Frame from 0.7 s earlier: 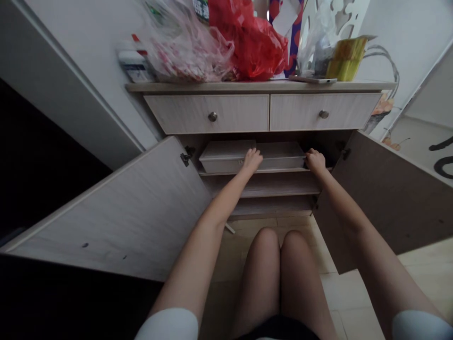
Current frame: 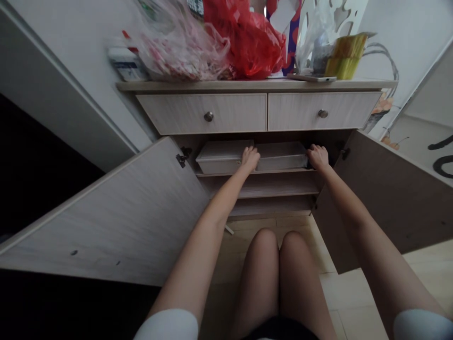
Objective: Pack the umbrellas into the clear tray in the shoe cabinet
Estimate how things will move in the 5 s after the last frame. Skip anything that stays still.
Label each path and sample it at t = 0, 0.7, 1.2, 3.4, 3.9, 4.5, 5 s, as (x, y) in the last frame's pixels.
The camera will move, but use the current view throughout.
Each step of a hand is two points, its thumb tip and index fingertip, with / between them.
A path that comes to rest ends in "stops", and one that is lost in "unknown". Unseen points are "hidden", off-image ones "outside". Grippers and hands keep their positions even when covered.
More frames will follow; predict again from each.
clear plastic tray: (282, 157) (284, 176) (282, 215) hidden hidden (280, 221) (280, 221)
navy plaid folded umbrella: hidden (320, 169) (320, 169) (303, 159) (283, 212) (278, 209) (277, 209)
left hand: (258, 159)/(258, 160) (254, 188)/(254, 187) (248, 232)/(249, 232) unknown
right hand: (308, 153)/(307, 155) (318, 183)/(317, 184) (321, 227)/(320, 228) (310, 165)/(312, 160) (308, 208)/(300, 201) (301, 210)/(294, 204) (300, 210)/(295, 205)

